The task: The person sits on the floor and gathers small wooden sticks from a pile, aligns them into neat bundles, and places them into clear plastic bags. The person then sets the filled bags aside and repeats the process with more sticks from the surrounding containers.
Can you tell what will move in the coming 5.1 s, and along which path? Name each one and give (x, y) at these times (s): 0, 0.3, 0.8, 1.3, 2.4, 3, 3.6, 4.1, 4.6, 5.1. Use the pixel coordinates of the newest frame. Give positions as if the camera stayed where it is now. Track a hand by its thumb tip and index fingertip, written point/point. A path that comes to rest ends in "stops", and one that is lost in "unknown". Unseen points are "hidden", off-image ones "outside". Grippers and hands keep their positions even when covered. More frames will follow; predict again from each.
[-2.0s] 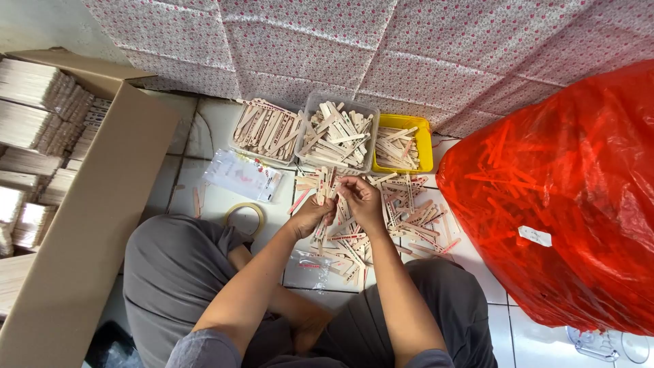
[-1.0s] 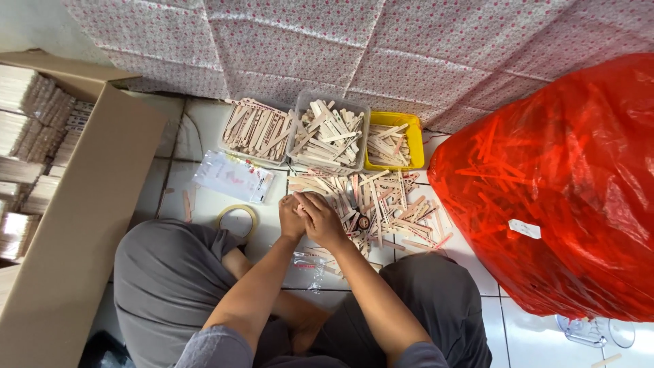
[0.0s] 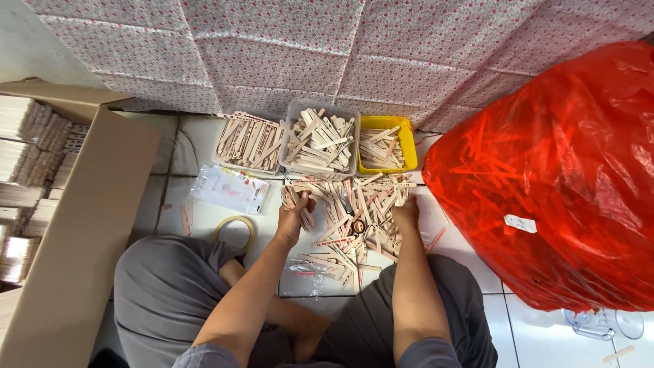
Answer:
bundle of wooden sticks: (296, 202) (297, 201) (329, 198) (319, 203) (303, 195) (304, 196) (292, 194) (291, 194) (285, 190) (298, 214)
left hand: (307, 192)/(309, 193) (306, 195)/(308, 199) (350, 219)/(340, 199) (323, 214)/(322, 210) (319, 199)/(314, 197) (326, 199)/(318, 195) (309, 185)/(301, 186) (306, 184)/(293, 169) (304, 187)/(292, 181) (322, 212)/(317, 204)
right hand: (392, 212)/(405, 199) (405, 212)/(408, 194) (333, 222)/(339, 189) (323, 198)/(316, 178) (316, 201)/(324, 174) (310, 212)/(324, 169) (289, 228)/(303, 194) (304, 232)/(306, 192) (325, 228)/(322, 217) (293, 209)/(297, 185)

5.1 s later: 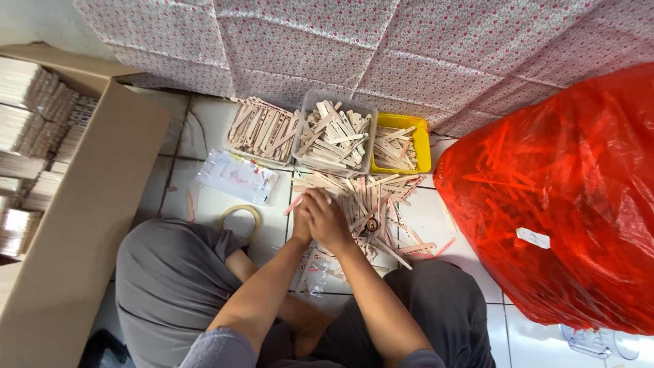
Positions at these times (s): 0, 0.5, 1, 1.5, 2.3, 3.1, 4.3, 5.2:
bundle of wooden sticks: (306, 208) (310, 209) (307, 209) (270, 181) (308, 198) (307, 191) (262, 181) (285, 182)
pile of loose wooden sticks: (371, 213) (371, 213) (371, 213) (372, 213) (380, 216) (394, 215) stops
left hand: (328, 207)/(323, 198) (327, 212)/(324, 208) (325, 211)/(318, 211) (283, 183)/(274, 179) (323, 189)/(318, 193) (318, 186)/(313, 181) (274, 168)/(264, 175) (304, 176)/(294, 180)
right hand: (304, 203)/(311, 179) (302, 211)/(310, 187) (303, 210)/(305, 196) (325, 202)/(334, 179) (365, 189)/(360, 182) (330, 195)/(324, 179) (309, 254)/(296, 232) (306, 283)/(295, 256)

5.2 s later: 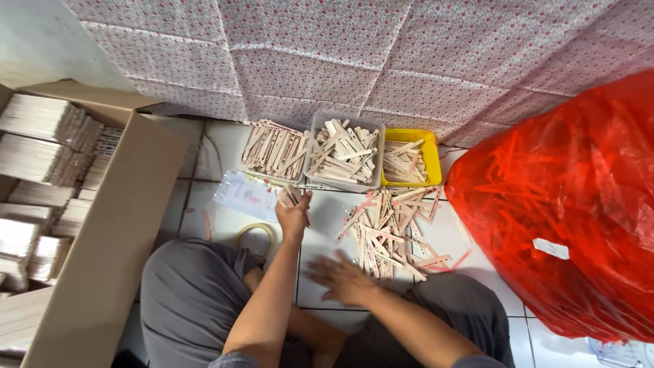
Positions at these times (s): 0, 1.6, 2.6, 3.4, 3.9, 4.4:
bundle of wooden sticks: (294, 200) (322, 222) (341, 215) stops
left hand: (312, 194)/(303, 198) (340, 222)/(331, 224) (349, 239)/(334, 216) (330, 224)/(328, 228) (335, 212)/(331, 203) (339, 215)/(339, 206)
right hand: (318, 300)/(306, 273) (318, 227)/(324, 202) (331, 214)/(339, 214) (347, 219)/(354, 208) (349, 211)/(354, 198) (341, 209)/(347, 200)

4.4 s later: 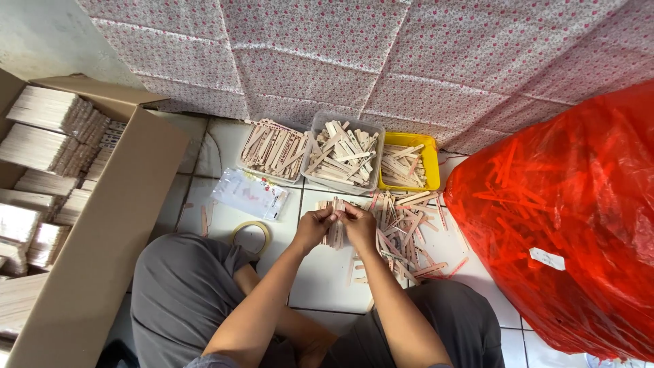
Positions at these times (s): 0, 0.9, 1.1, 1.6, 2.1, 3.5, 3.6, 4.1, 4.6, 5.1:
left hand: (335, 217)/(336, 209) (335, 211)/(333, 206) (336, 213)/(337, 209) (341, 216)/(336, 202) (339, 222)/(331, 197) (299, 200)/(303, 207) (303, 204)/(308, 210) (311, 203)/(316, 213) (321, 206)/(328, 212) (319, 203)/(327, 206)
right hand: (338, 212)/(344, 202) (338, 208)/(343, 203) (340, 206)/(344, 201) (341, 205)/(345, 194) (336, 208)/(342, 195) (330, 224)/(342, 220) (331, 224)/(340, 221) (335, 222)/(339, 220) (327, 222)/(327, 216) (327, 219)/(330, 212)

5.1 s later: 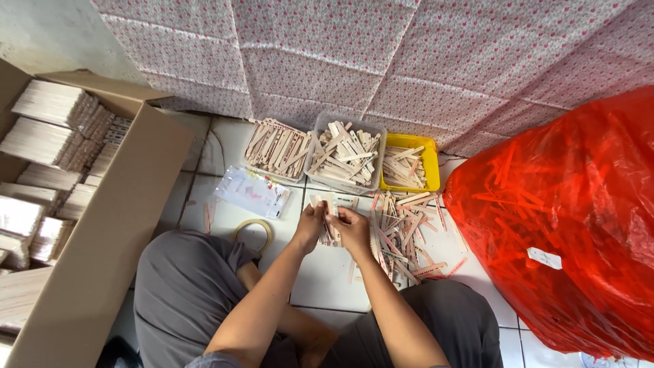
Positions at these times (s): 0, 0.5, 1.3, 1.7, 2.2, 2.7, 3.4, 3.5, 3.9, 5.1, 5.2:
right hand: (329, 217)/(332, 211) (334, 220)/(331, 211) (332, 218)/(334, 201) (337, 214)/(340, 200) (338, 214)/(337, 201) (341, 211)/(340, 206) (341, 209)/(340, 201) (338, 210)/(335, 203) (328, 231)/(330, 204) (318, 257)/(344, 189) (319, 242)/(338, 197)

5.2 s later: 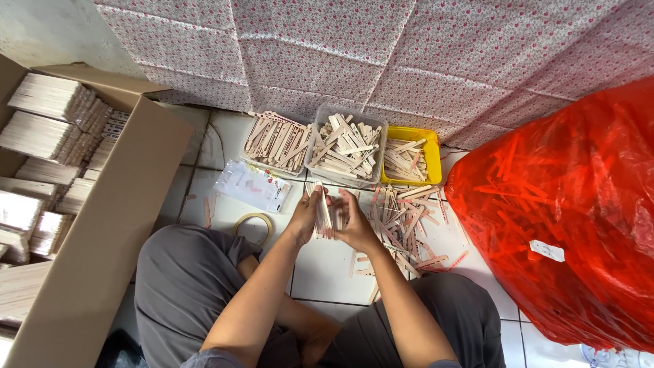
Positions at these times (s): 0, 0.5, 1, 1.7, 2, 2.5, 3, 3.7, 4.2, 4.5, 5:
bundle of wooden sticks: (322, 211) (321, 212) (326, 207) (331, 210) (327, 211) (294, 195) (268, 179) (302, 188) (332, 193) (332, 201) (335, 206)
clear plastic bag: hidden hidden (246, 188) (248, 187) (240, 179) (242, 178) (233, 176) (260, 170) (290, 178) (307, 182) (330, 196)
left hand: (319, 189)/(327, 195) (318, 185)/(326, 190) (301, 176)/(301, 181) (244, 185)/(246, 187) (245, 181)/(243, 178) (251, 180)/(226, 187) (240, 184)/(225, 187) (269, 169)/(237, 165) (303, 180)/(275, 166) (310, 184)/(292, 172) (341, 212)/(303, 171)
right hand: (319, 236)/(337, 191) (319, 226)/(316, 224) (320, 221)/(321, 222) (326, 219)/(327, 223) (322, 222)/(323, 225) (288, 205)/(287, 207) (260, 187)/(260, 187) (299, 199)/(298, 198) (331, 203)/(334, 197) (333, 214)/(335, 210) (330, 227)/(329, 215)

